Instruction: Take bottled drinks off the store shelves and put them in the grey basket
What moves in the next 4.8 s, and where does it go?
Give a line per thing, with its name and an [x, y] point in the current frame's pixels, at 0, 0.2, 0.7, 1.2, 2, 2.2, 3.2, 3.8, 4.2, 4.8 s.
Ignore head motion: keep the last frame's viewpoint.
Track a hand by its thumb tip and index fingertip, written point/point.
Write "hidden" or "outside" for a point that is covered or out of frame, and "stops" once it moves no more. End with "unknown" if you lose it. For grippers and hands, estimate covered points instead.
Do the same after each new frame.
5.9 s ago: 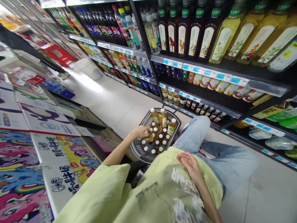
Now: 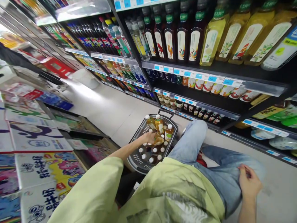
pale yellow tea bottle: [212, 41] [212, 41] [212, 41] [212, 41] [206, 43] [208, 42] [209, 130] [194, 148] [191, 146] [194, 146]
right hand: [241, 165]/[241, 164] [242, 165]/[242, 165] [240, 163]/[238, 163] [239, 163]/[237, 162] [240, 163]/[237, 162] [240, 163]/[236, 161] [199, 145]/[218, 139] unknown

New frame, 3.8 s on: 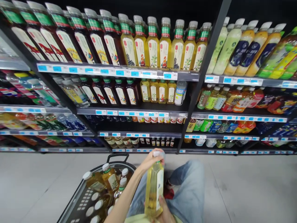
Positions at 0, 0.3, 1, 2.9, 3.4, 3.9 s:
pale yellow tea bottle: [155, 186] [153, 185] [156, 183] [162, 190] [147, 194] [144, 192]
left hand: [165, 156]/[162, 151] [161, 157]/[158, 152] [163, 159]/[160, 152] [152, 168]/[153, 166] [142, 170]/[142, 168] [132, 171]/[129, 172]

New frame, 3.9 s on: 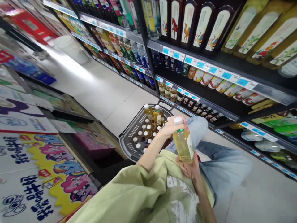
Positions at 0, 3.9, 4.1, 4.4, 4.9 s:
pale yellow tea bottle: [183, 142] hidden hidden hidden [143, 117]
clear bottle with blue and white label: [290, 67] outside outside outside [195, 140]
left hand: [189, 126]/[184, 124] outside outside outside [207, 119]/[202, 117]

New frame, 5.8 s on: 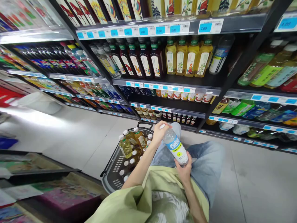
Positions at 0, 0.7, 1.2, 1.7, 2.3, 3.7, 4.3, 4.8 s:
clear bottle with blue and white label: [175, 146] [180, 146] [177, 147] [175, 145] [175, 147] [137, 150] [121, 165] [121, 170]
left hand: [170, 126]/[168, 126] [184, 123]/[181, 127] [182, 122]/[178, 125] [176, 124]/[174, 126] [175, 124]/[171, 127] [132, 144]/[131, 145] [117, 161]/[116, 161] [117, 164]/[115, 167]
right hand: [176, 159]/[186, 152] [188, 156]/[174, 163] [185, 155]/[169, 164] [185, 157]/[169, 161] [184, 156]/[169, 163] [166, 161]/[164, 159] stops

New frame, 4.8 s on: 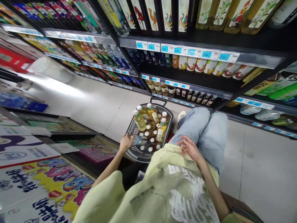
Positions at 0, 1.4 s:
clear bottle with blue and white label: [137, 140] [142, 146]
left hand: [132, 135]/[131, 137] [140, 147]/[136, 150]

